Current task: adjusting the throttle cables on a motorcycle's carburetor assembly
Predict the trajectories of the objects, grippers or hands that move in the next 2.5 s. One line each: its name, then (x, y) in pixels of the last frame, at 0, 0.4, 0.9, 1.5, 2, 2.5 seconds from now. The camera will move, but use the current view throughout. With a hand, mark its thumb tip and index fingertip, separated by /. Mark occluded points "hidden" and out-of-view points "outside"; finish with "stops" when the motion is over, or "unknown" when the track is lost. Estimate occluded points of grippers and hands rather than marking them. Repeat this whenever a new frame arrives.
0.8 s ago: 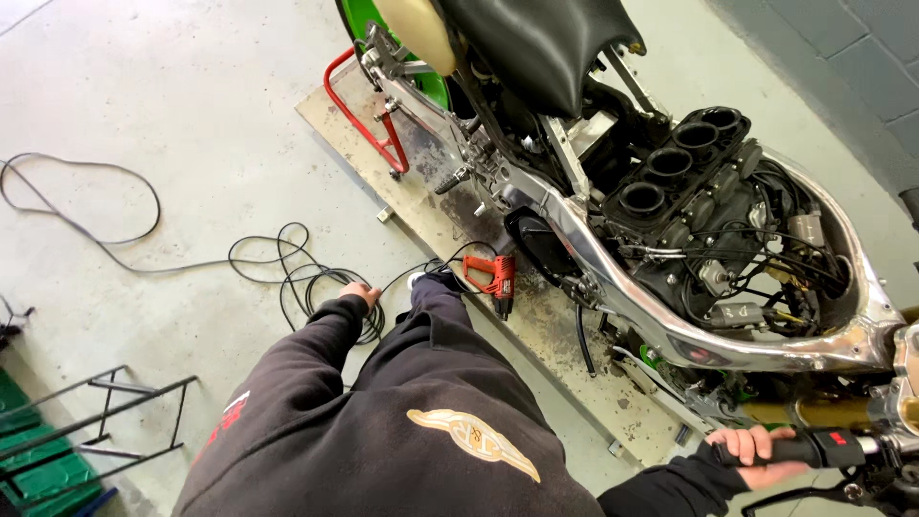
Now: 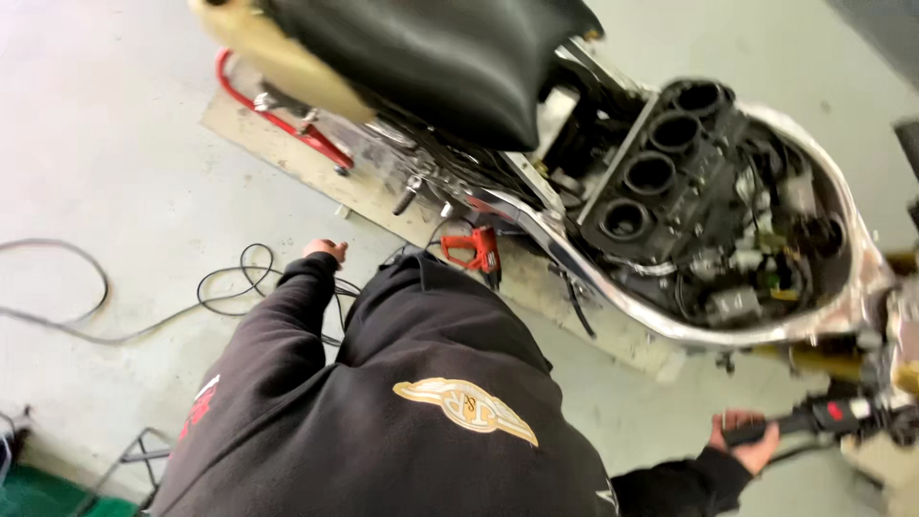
black throttle twist grip: (757, 429) (785, 398) (792, 381) (776, 371) (763, 325) (761, 330)
left hand: (347, 244)/(344, 262) (363, 208)/(356, 220) (364, 202)/(358, 214) (362, 216)/(355, 226) (374, 230)/(366, 238) (584, 258)/(590, 244)
right hand: (780, 422)/(763, 414) (756, 411)/(746, 415) (772, 412)/(757, 399) (764, 408)/(756, 409) (784, 414)/(763, 402) (547, 413)/(542, 417)

